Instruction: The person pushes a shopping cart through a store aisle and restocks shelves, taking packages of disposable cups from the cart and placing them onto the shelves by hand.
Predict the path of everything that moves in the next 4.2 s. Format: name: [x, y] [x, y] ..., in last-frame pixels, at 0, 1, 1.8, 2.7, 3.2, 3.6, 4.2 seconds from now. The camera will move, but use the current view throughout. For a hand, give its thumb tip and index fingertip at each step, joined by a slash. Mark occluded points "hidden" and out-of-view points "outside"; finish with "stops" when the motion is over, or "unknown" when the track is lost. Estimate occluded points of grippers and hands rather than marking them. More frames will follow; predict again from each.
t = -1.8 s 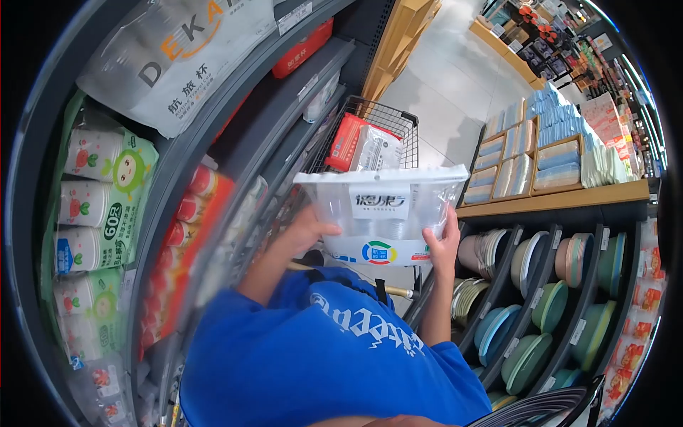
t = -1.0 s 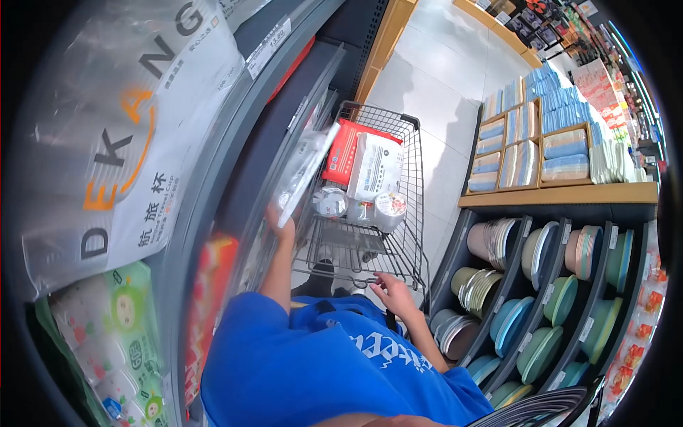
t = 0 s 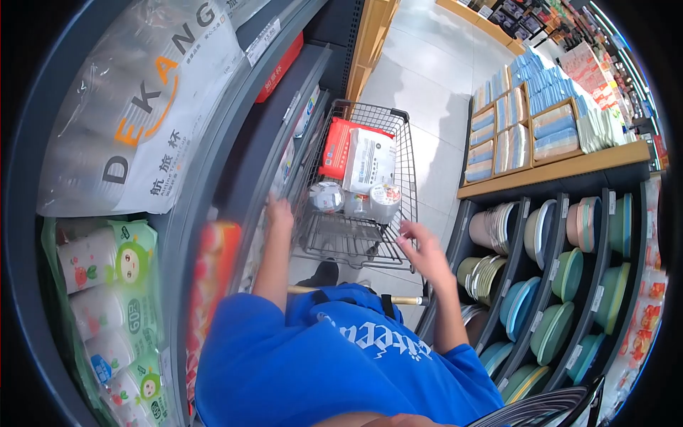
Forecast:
wire shopping cart: [360, 192] [360, 192] [360, 192] [358, 219] [356, 240] [353, 255] [342, 294]
white DEKANG cup pack: [370, 161] [370, 161] [370, 161] [370, 188] [371, 214] [368, 233] [352, 277]
left hand: [270, 192]/[276, 199] outside [297, 251]/[285, 228] [287, 291]/[276, 286] [281, 318]/[273, 312] [275, 336]/[272, 331] [268, 369]/[264, 362]
right hand: [400, 241]/[403, 226] [541, 425]/[532, 421] [416, 272]/[430, 259] [412, 311]/[427, 299] [404, 339]/[412, 335] [399, 351]/[406, 349] [384, 391]/[388, 392]

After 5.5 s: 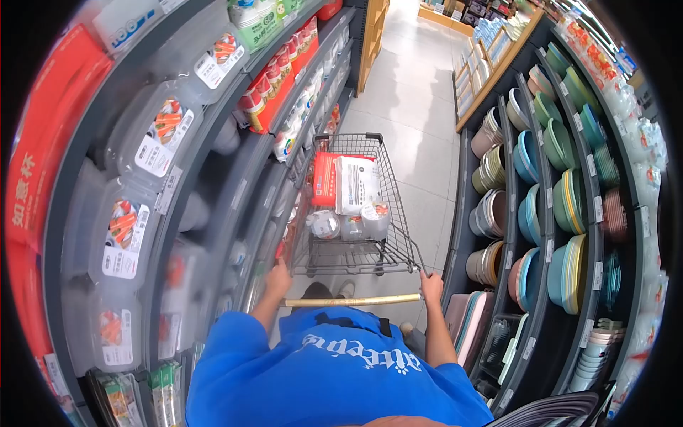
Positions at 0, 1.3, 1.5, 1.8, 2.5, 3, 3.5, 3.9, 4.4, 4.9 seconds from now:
wire shopping cart: [352, 216] [306, 296] [306, 296] [307, 297] [320, 276] [347, 246] [366, 225] [371, 208] [376, 169] [376, 130]
white DEKANG cup pack: [356, 185] [313, 263] [314, 264] [314, 266] [326, 243] [354, 215] [374, 196] [380, 179] [381, 144] [379, 111]
left hand: [286, 276]/[281, 266] [251, 345]/[248, 338] [249, 347]/[246, 340] [249, 349]/[246, 342] [262, 337]/[257, 328] [286, 311]/[282, 299] [294, 281]/[288, 273] [296, 258]/[293, 252] [308, 220]/[307, 219] [321, 178]/[316, 177]
right hand: [422, 273]/[427, 281] [385, 349]/[390, 353] [386, 349]/[387, 353] [386, 352]/[387, 355] [403, 329]/[404, 334] [424, 302]/[426, 308] [430, 293]/[434, 291] [435, 275]/[439, 276] [441, 229]/[440, 236] [451, 181]/[446, 190]

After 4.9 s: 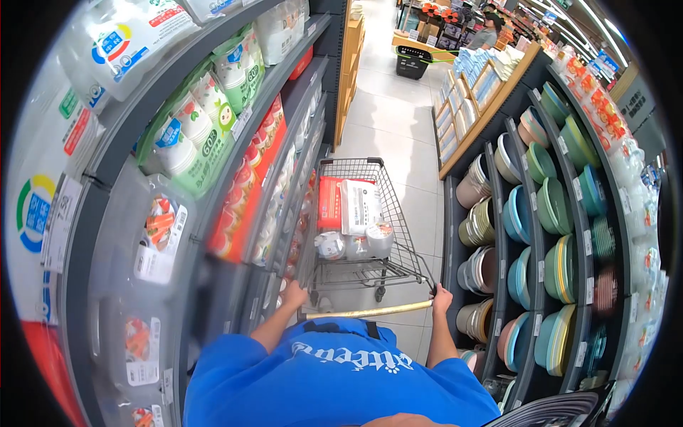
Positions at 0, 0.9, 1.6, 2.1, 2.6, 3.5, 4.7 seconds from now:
wire shopping cart: [357, 235] [357, 179] [366, 151] [368, 147] [369, 142] [367, 132] [368, 127]
white DEKANG cup pack: [360, 207] [362, 153] [370, 126] [372, 123] [371, 118] [367, 104] [370, 110]
left hand: [303, 292]/[298, 288] [308, 225]/[302, 219] [319, 183]/[313, 179] [323, 176]/[317, 172] [320, 173]/[315, 171] [349, 135]/[338, 126] [352, 133]/[360, 141]
right hand: [438, 284]/[433, 291] [428, 218]/[426, 223] [429, 174]/[426, 181] [431, 169]/[428, 176] [429, 164]/[426, 170] [435, 165]/[433, 171] [418, 145]/[427, 137]

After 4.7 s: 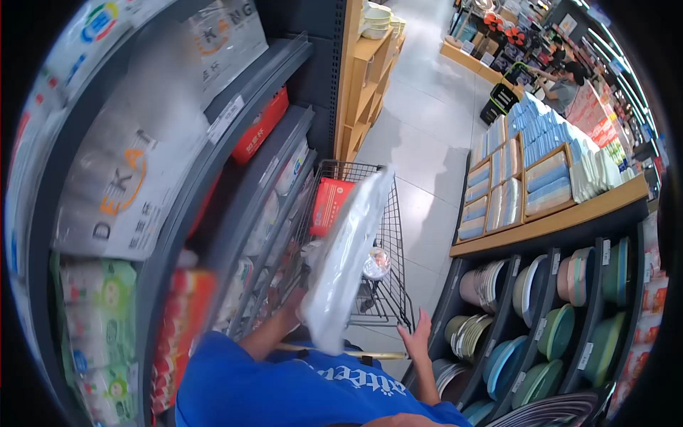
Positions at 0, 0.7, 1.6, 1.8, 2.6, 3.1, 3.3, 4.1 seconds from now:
wire shopping cart: [357, 256] [357, 256] [357, 256] [357, 256] [357, 256] [346, 293] [347, 290] [348, 327]
white DEKANG cup pack: [348, 256] [352, 283] [335, 118] [284, 21] [239, 39] [238, 47] stops
left hand: [311, 288]/[326, 288] [295, 314]/[313, 309] [259, 160]/[206, 144] [234, 79]/[192, 64] [225, 72]/[171, 78] [174, 204]/[121, 193] [266, 277]/[254, 258] [273, 327]/[272, 326]
right hand: [400, 328]/[422, 310] [406, 313]/[405, 287] [398, 312]/[398, 303] [393, 318]/[394, 309] [401, 343]/[410, 331] [417, 332]/[421, 328] stops

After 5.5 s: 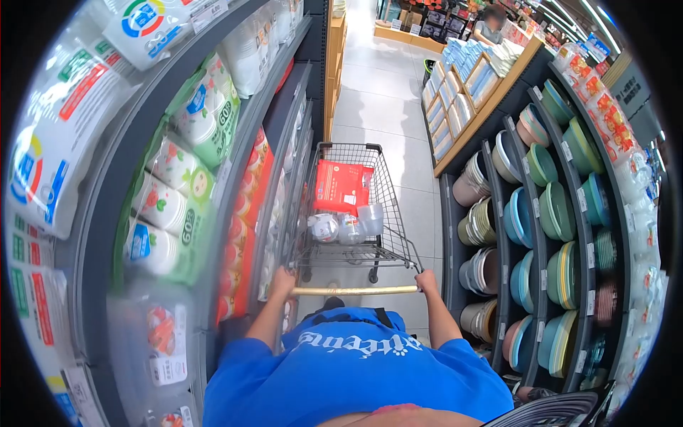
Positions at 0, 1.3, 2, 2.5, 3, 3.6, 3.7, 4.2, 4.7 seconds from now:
wire shopping cart: [349, 219] [341, 315] [328, 361] [329, 355] [342, 330] [351, 291] [351, 284] [351, 255] [349, 230]
left hand: [290, 273]/[284, 273] [281, 373]/[277, 374] [279, 416]/[277, 415] [280, 411]/[276, 410] [297, 398]/[295, 399] [296, 362]/[291, 361] [294, 354]/[288, 352] [288, 318]/[283, 316] [290, 290]/[288, 288]
right hand: [416, 278]/[420, 278] [408, 365]/[412, 368] [402, 402]/[407, 402] [407, 393]/[411, 395] [424, 372]/[428, 375] [417, 339]/[427, 336] [417, 332]/[427, 329] [418, 306]/[421, 301] [420, 283]/[421, 279]

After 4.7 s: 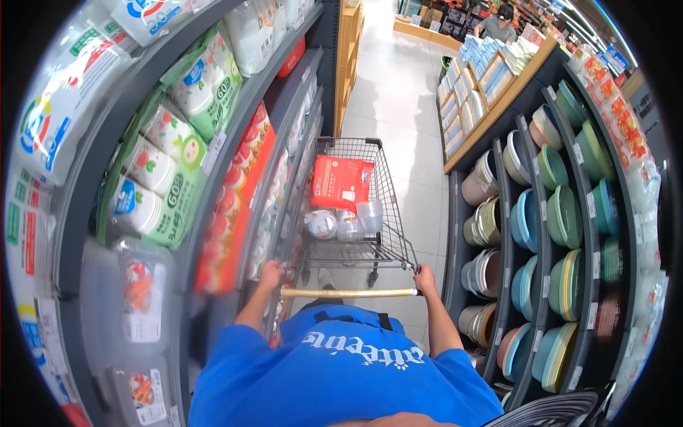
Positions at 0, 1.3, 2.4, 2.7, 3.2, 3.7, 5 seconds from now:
wire shopping cart: [348, 216] [359, 151] [373, 125] [373, 125] [376, 125] [377, 123] [360, 142]
left hand: [282, 271]/[280, 269] [307, 196]/[304, 193] [326, 173]/[324, 172] [332, 170]/[330, 167] [334, 172]/[331, 168] [340, 181]/[333, 168] [352, 139]/[350, 145]
right hand: [416, 276]/[417, 272] [436, 209]/[438, 211] [443, 167]/[445, 168] [444, 169]/[446, 171] [443, 163]/[448, 166] [451, 159]/[451, 167] [430, 182]/[434, 187]

